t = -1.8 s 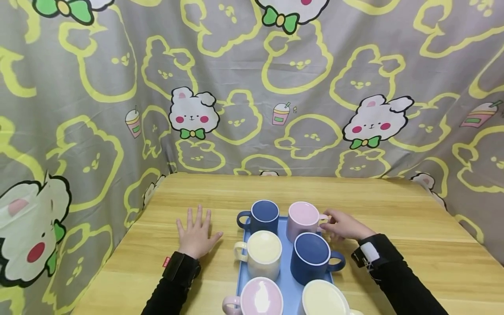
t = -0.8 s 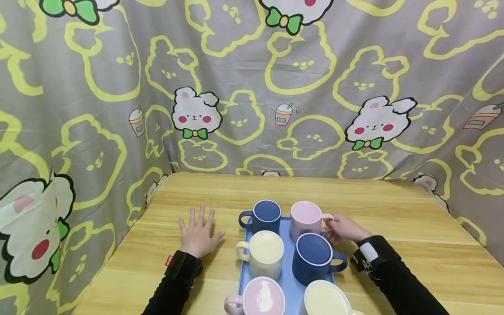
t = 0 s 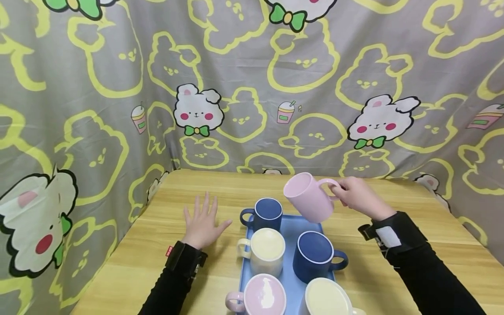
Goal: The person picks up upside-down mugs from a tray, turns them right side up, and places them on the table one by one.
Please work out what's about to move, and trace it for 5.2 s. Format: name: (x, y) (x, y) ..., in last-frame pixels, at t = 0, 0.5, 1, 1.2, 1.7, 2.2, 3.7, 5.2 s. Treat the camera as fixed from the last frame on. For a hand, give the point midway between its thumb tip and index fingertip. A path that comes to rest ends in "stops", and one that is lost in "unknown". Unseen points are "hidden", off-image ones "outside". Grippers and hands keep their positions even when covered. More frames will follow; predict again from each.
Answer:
pink mug: (310, 197) (297, 212) (299, 228) (298, 230) (293, 235) (283, 224) (199, 194) (196, 186)
left hand: (228, 208) (280, 185) (317, 199) (315, 206) (308, 209) (295, 201) (191, 193) (194, 195)
right hand: (341, 194) (321, 202) (313, 206) (312, 210) (309, 214) (323, 208) (359, 228) (361, 228)

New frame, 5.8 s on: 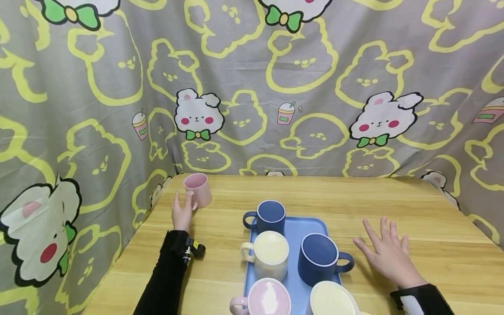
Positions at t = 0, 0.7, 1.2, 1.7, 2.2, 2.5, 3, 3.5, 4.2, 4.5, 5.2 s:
dark blue mug: (319, 259) (319, 259) (319, 259) (319, 259) (317, 257) (314, 251) (323, 242) (314, 247) (305, 247) (289, 220) (234, 188)
left hand: (187, 193) (219, 233) unknown
right hand: (366, 229) (366, 234) (356, 252) (349, 271) (346, 267) (348, 256) (354, 233) (331, 232) (316, 230) (337, 204) (371, 225)

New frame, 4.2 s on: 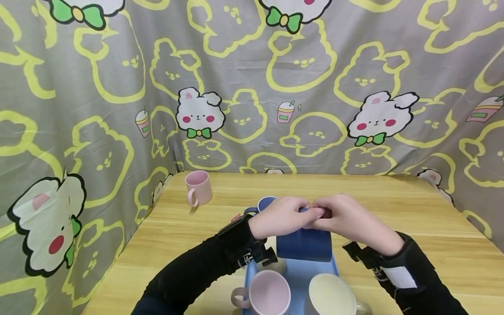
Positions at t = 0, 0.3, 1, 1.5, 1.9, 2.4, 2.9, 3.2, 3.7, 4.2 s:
dark blue mug: (304, 240) (288, 213) (234, 186) (226, 188) stops
left hand: (318, 217) (293, 188) (226, 176) (220, 185) (222, 191) (228, 197) (229, 197) (228, 198) (221, 210) (209, 225)
right hand: (315, 223) (335, 198) (368, 220) (368, 224) (367, 225) (367, 227) (368, 228) (365, 227) (369, 263) (371, 307)

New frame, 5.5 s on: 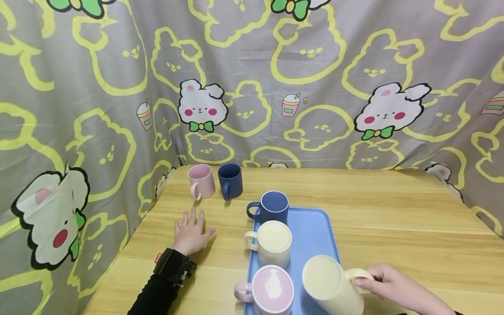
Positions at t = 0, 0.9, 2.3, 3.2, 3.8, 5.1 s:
cream mug: (332, 287) (340, 251) (302, 220) (263, 168) (256, 176) (260, 179)
right hand: (371, 290) (356, 239) (366, 209) (378, 225) (380, 226) (379, 229)

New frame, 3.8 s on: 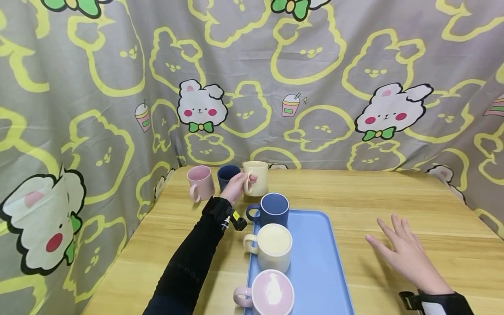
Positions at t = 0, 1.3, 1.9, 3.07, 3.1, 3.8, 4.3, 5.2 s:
dark blue mug: (274, 211) (274, 211) (274, 211) (274, 211) (274, 211) (275, 212) (278, 212) (290, 218)
left hand: (257, 176) (261, 192) (261, 193) (220, 226) (221, 226) (259, 219) (260, 217) (277, 207)
right hand: (381, 229) (381, 232) (374, 237) unknown

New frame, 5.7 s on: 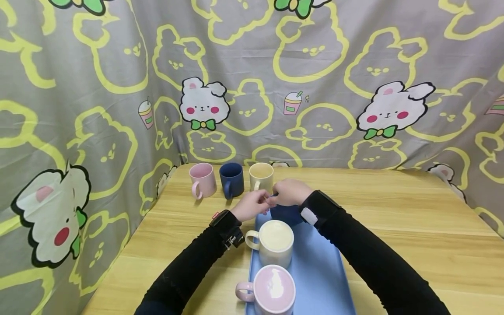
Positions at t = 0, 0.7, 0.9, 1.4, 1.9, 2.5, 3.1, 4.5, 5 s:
dark blue mug: (289, 214) (299, 217) (299, 216) (296, 190) (290, 188) (293, 183) stops
left hand: (278, 205) (254, 203) (243, 205) (230, 210) (227, 213) stops
right hand: (279, 203) (294, 205) (300, 202) (310, 185) (302, 187) (298, 193) (296, 195) (365, 220) (366, 226)

